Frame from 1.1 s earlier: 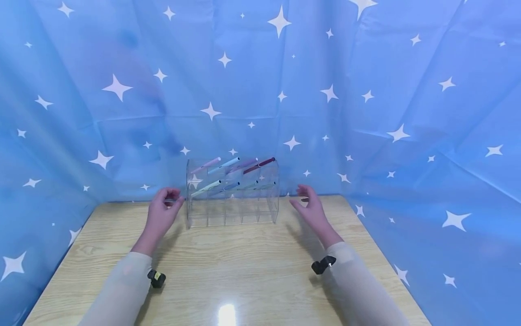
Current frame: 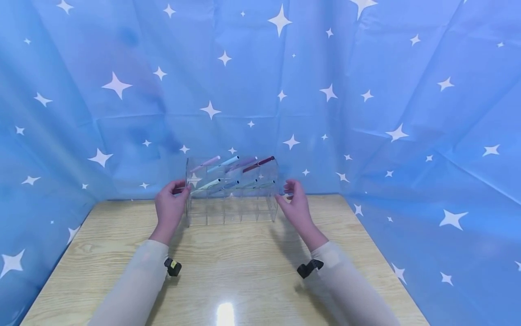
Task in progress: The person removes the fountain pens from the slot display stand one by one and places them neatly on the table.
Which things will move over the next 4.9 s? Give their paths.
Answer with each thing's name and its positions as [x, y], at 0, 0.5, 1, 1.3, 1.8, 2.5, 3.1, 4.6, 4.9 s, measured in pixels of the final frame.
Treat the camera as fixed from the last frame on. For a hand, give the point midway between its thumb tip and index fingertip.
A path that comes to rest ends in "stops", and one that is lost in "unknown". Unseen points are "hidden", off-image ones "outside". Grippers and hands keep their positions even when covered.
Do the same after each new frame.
gray-green fountain pen: [260, 187] [260, 187] [260, 187] [258, 187] [256, 186] [266, 181] [278, 180] [232, 228] [224, 236]
right hand: [287, 188] [278, 187] [271, 185] [267, 185] [261, 186] [270, 179] [282, 179] [237, 216] [227, 223]

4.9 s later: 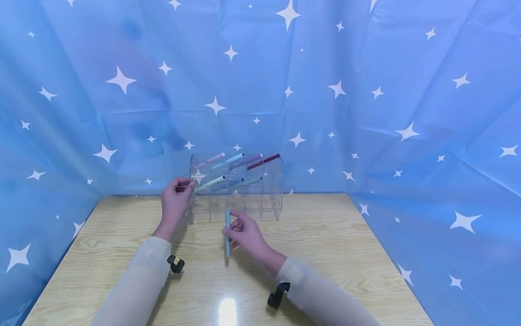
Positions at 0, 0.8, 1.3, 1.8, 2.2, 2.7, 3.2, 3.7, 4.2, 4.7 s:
gray-green fountain pen: [228, 234] [206, 241] [203, 241] [202, 243] stops
right hand: [231, 221] [209, 229] [208, 228] [206, 230] [205, 233] [205, 231] [207, 229] [235, 208] [264, 185] [257, 180]

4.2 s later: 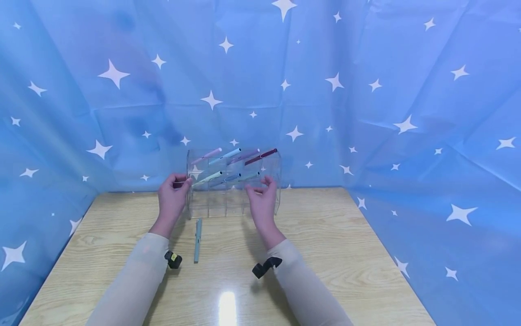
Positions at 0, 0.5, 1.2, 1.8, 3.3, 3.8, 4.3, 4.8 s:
light teal fountain pen: [244, 179] [244, 179] [242, 179] [249, 176] [252, 184] [244, 196] [236, 211] [224, 228]
right hand: [262, 180] [254, 175] [246, 177] [249, 175] [264, 176] [255, 186] [245, 199] [232, 214]

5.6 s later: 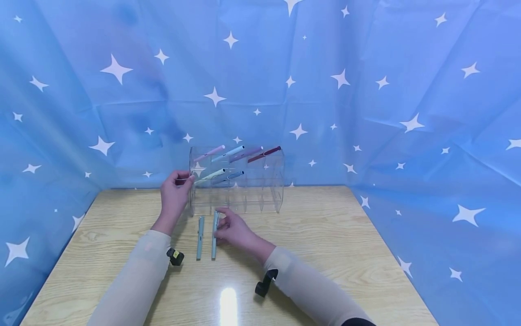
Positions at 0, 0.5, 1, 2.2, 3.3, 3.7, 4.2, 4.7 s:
light teal fountain pen: [215, 235] [209, 236] [207, 238] stops
right hand: [221, 223] [215, 224] [213, 225] [212, 226] [240, 194] [248, 177] [241, 173] [236, 174]

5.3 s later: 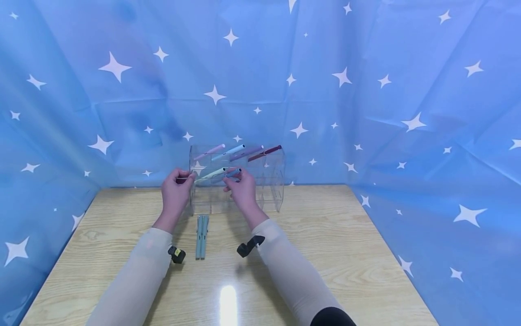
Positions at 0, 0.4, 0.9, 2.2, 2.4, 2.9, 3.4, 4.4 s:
blue fountain pen: [226, 177] [230, 174] [242, 169] [234, 195] [232, 200] [225, 214] [219, 225] [212, 235]
right hand: [231, 175] [233, 173] [247, 164] [244, 181] [241, 185] [232, 198] [223, 210] [216, 221]

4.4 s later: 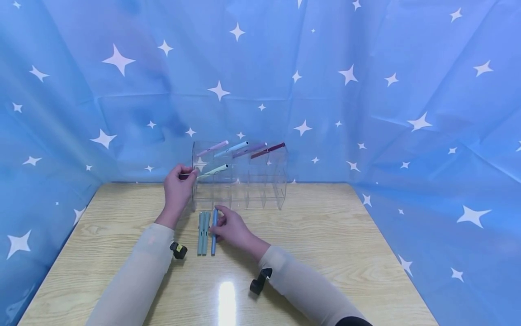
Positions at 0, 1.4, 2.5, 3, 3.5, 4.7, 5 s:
right hand: [218, 218] [217, 221] [229, 193] [230, 173] [225, 169] [216, 169] [229, 161]

